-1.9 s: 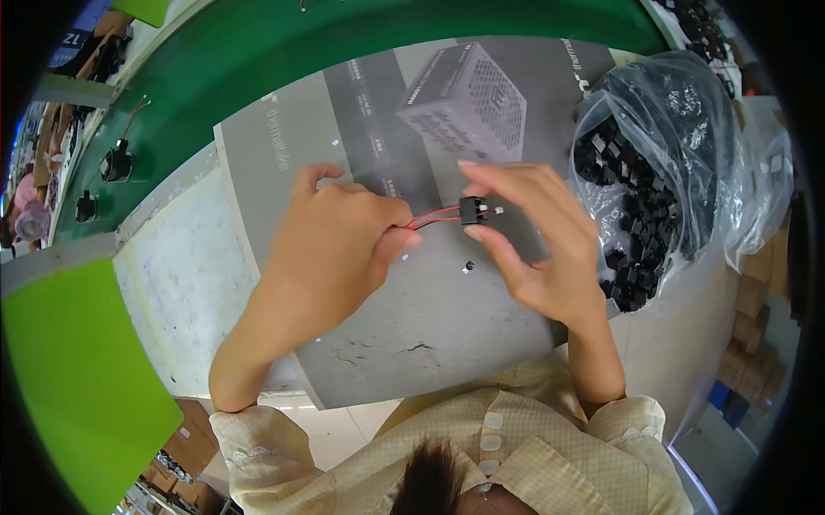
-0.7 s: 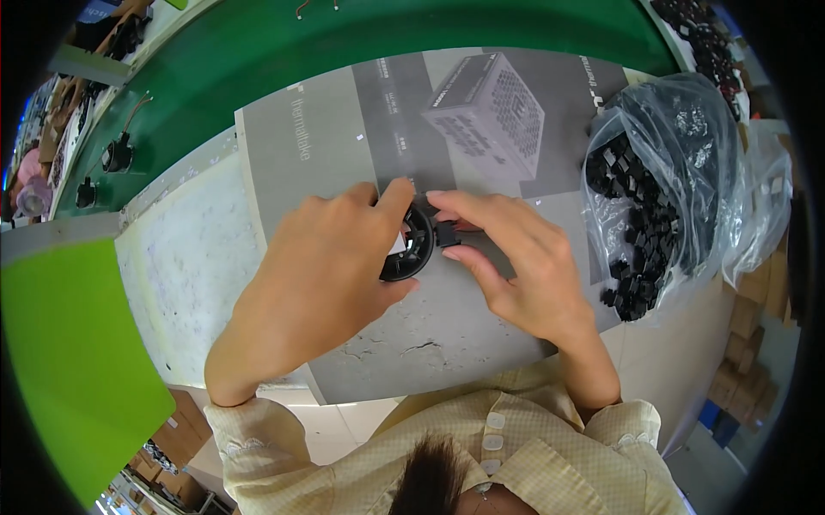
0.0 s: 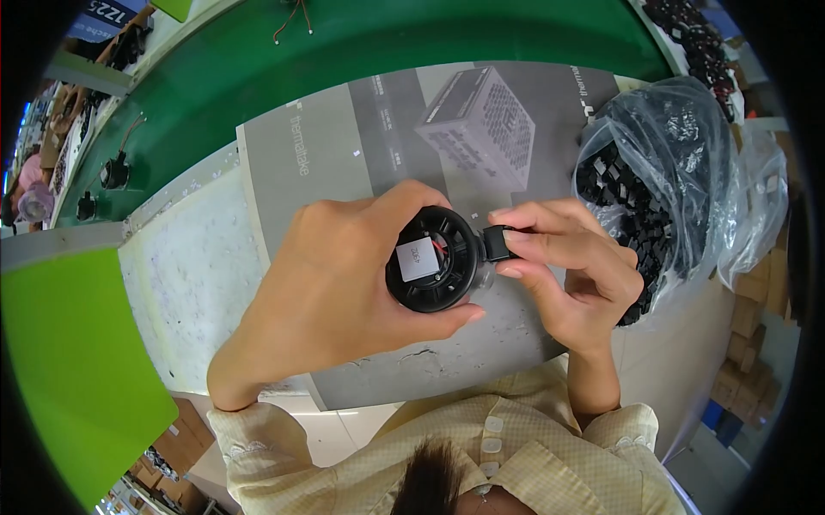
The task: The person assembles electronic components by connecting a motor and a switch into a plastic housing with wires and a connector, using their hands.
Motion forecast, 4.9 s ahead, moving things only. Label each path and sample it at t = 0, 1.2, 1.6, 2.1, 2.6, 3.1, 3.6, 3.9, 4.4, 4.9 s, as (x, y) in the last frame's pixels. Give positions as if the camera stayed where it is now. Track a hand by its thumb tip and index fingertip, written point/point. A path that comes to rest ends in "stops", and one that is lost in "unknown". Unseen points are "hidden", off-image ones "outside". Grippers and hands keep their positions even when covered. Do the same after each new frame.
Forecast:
round black housing with wires: (433, 259) (459, 298) (304, 283) (387, 278) (382, 285) (385, 286) (367, 291) (357, 381) (380, 411) (335, 439)
round black housing with wires: hidden (255, 3) (255, 3) (255, 3) (299, 55) (391, 176) (376, 170) stops
small black plastic connector: (498, 243) (546, 296) (331, 235) (419, 254) (421, 267) (424, 272) (410, 279) (390, 380) (410, 429) (342, 434)
left hand: (455, 313)/(438, 219) (480, 345)/(474, 222) (362, 288)/(310, 217) (406, 320)/(372, 236) (236, 1)/outside (405, 200)/(364, 144) (389, 327)/(355, 257) (408, 423)/(335, 340) (407, 461)/(344, 364) (363, 433)/(326, 420)
right hand: (497, 264)/(508, 236) (531, 305)/(558, 294) (370, 248)/(342, 213) (429, 272)/(404, 239) (428, 280)/(408, 252) (427, 291)/(417, 259) (415, 299)/(410, 264) (414, 381)/(389, 378) (436, 421)/(406, 431) (346, 426)/(328, 419)

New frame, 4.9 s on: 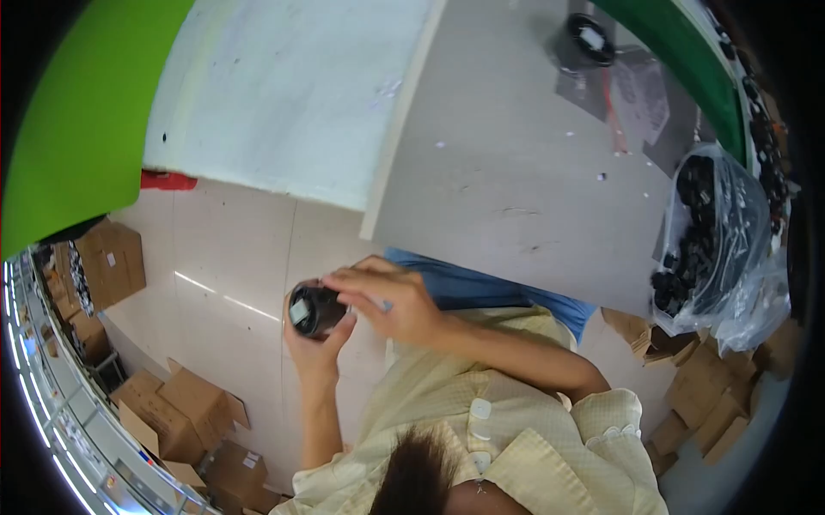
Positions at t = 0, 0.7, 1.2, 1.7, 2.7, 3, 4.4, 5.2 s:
round black housing with wires: (314, 310) (329, 250) (334, 250) (330, 254) (330, 247) (327, 252) (570, 224) hidden
small black plastic connector: (338, 301) (327, 221) (334, 219) (326, 220) (325, 213) (331, 218) (719, 254) outside
left hand: (354, 315)/(315, 283) (383, 238)/(339, 217) (387, 235)/(331, 216) (384, 238)/(330, 217) (379, 233)/(326, 216) (374, 234)/(317, 220) (500, 318)/(551, 169) outside
right hand: (346, 294)/(332, 273) (374, 229)/(365, 214) (376, 226)/(374, 223) (373, 231)/(371, 219) (363, 234)/(367, 216) (361, 237)/(363, 222) (552, 261)/(563, 243) (664, 247)/(682, 228)

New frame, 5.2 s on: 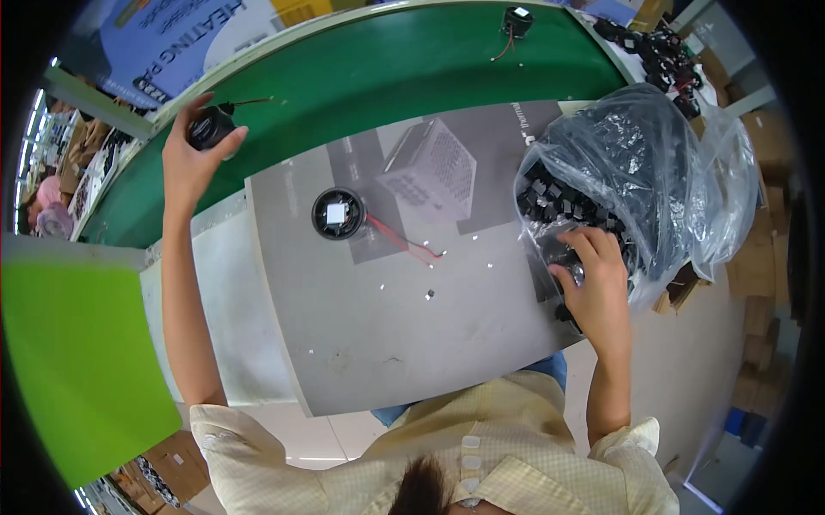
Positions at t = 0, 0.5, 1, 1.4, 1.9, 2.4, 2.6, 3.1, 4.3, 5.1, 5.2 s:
round black housing with wires: (209, 129) (189, 181) stops
round black housing with wires: (338, 214) (338, 214) (324, 241) (307, 247) (360, 247) (360, 249) (360, 252) (358, 255) (377, 248) (347, 254) (345, 255)
small black plastic connector: (226, 109) (213, 133) (198, 168) stops
small black plastic connector: hidden hidden (489, 268) (454, 227) (451, 222) (436, 241) (435, 252) (437, 257) (442, 244) (431, 264) (427, 266)
left hand: (240, 132)/(211, 96) (268, 173)/(257, 109) (353, 244)/(354, 231) (403, 247)/(417, 244) (411, 245)/(409, 243) (417, 247)/(417, 244) (416, 250)/(414, 252) (419, 260)/(417, 265) (437, 245)/(426, 251) (394, 269)/(397, 262) (395, 272)/(400, 259)
right hand: (564, 268)/(569, 237) (586, 272)/(581, 248) (489, 284)/(479, 251) (451, 243)/(446, 209) (456, 231)/(446, 197) (440, 252)/(426, 219) (428, 263)/(424, 225) (427, 273)/(421, 232) (445, 256)/(436, 224) (444, 276)/(437, 248) (440, 278)/(434, 249)

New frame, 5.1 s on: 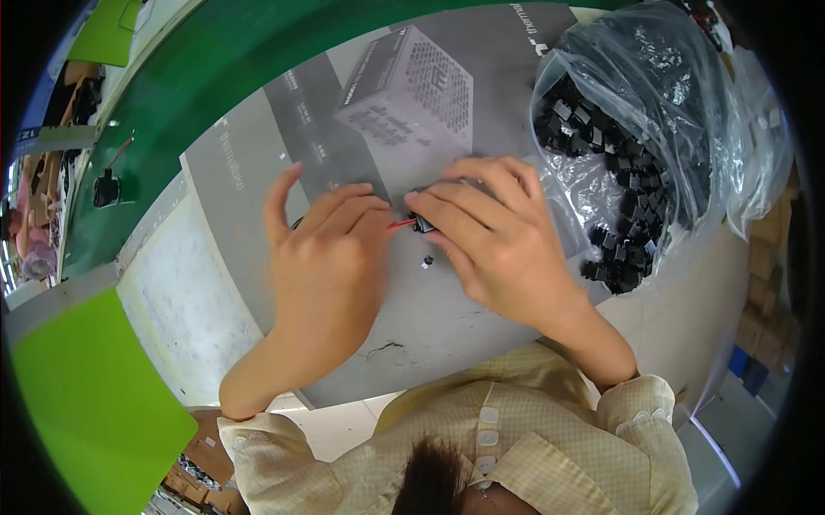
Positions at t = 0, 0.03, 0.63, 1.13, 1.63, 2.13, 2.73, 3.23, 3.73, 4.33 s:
round black housing with wires: (309, 227) (307, 229) (348, 250) (373, 237) (371, 252) (331, 456) (343, 399) (331, 387) (328, 397) (293, 463)
small black plastic connector: (423, 223) (414, 228) (359, 261) (357, 255) (324, 315) outside (311, 406) (300, 393) (303, 389) (309, 468)
left hand: (375, 234)/(378, 225) (377, 237)/(381, 221) (353, 288)/(363, 201) (411, 323)/(382, 175) (415, 318)/(380, 178) (404, 446)/(287, 406) (366, 383)/(326, 379) (355, 368)/(311, 365) (354, 382)/(312, 378) (326, 479)/(298, 437)
right hand: (442, 236)/(429, 202) (437, 238)/(424, 204) (417, 254)/(402, 219) (452, 237)/(458, 192) (465, 242)/(458, 216) (387, 427)/(352, 429) (345, 370)/(336, 363) (350, 344)/(350, 335) (373, 354)/(365, 341) (359, 449)/(351, 441)

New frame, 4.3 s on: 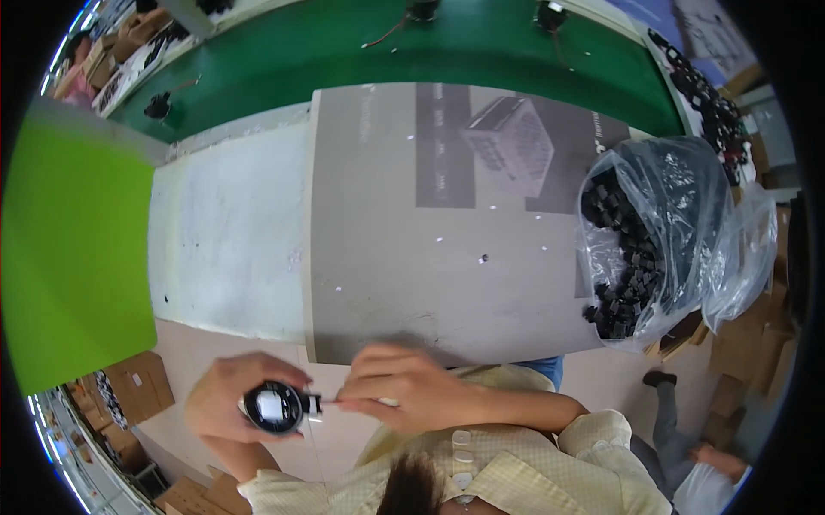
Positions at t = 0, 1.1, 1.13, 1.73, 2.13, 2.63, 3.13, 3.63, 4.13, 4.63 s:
round black housing with wires: (275, 407) (244, 65) stops
round black housing with wires: (421, 8) (393, 1) (391, 0) (386, 233) (381, 237) (392, 246) (451, 201) (454, 201) (452, 209) (436, 215)
small black plastic connector: (312, 404) hidden hidden (285, 44) stops
small black plastic connector: hidden hidden hidden hidden (562, 235) (522, 213) (514, 210) (515, 205) (521, 205) (511, 224)
left hand: (296, 440)/(291, 382) (358, 8)/outside (356, 13)/outside (390, 252)/(375, 214) (462, 244)/(460, 246) (485, 211)/(486, 221) (491, 203)/(467, 230) (491, 203)/(472, 229) (500, 207)/(479, 237) (497, 222)/(477, 247)
right hand: (350, 414)/(345, 403) (579, 327)/(589, 299) (579, 331)/(589, 303) (594, 312)/(587, 292) (551, 253)/(564, 217) (509, 228)/(526, 193) (505, 224)/(520, 201) (511, 223)/(523, 201) (519, 221)/(531, 197) (513, 236)/(518, 214)

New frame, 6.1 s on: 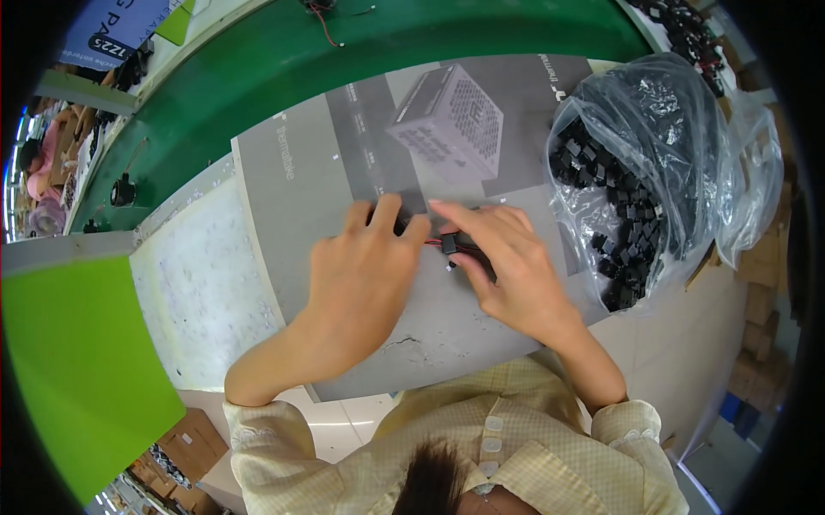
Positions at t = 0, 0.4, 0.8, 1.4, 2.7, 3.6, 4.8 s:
round black housing with wires: (393, 227) (407, 233) (422, 238) (435, 242) (349, 380) (341, 402) (173, 145)
small black plastic connector: (451, 243) (456, 238) (476, 240) (498, 249) (361, 333) hidden (187, 130)
left hand: (395, 269)/(409, 221) (410, 271)/(407, 209) (443, 292)/(429, 213) (472, 300)/(456, 197) (362, 381)/(321, 369) (357, 393)/(319, 385) (181, 102)/(166, 80)
right hand: (464, 262)/(439, 204) (461, 257)/(450, 196) (477, 254)/(480, 226) (502, 259)/(503, 236) (353, 354)/(348, 345) (364, 387)/(360, 378) (610, 250)/(612, 223)

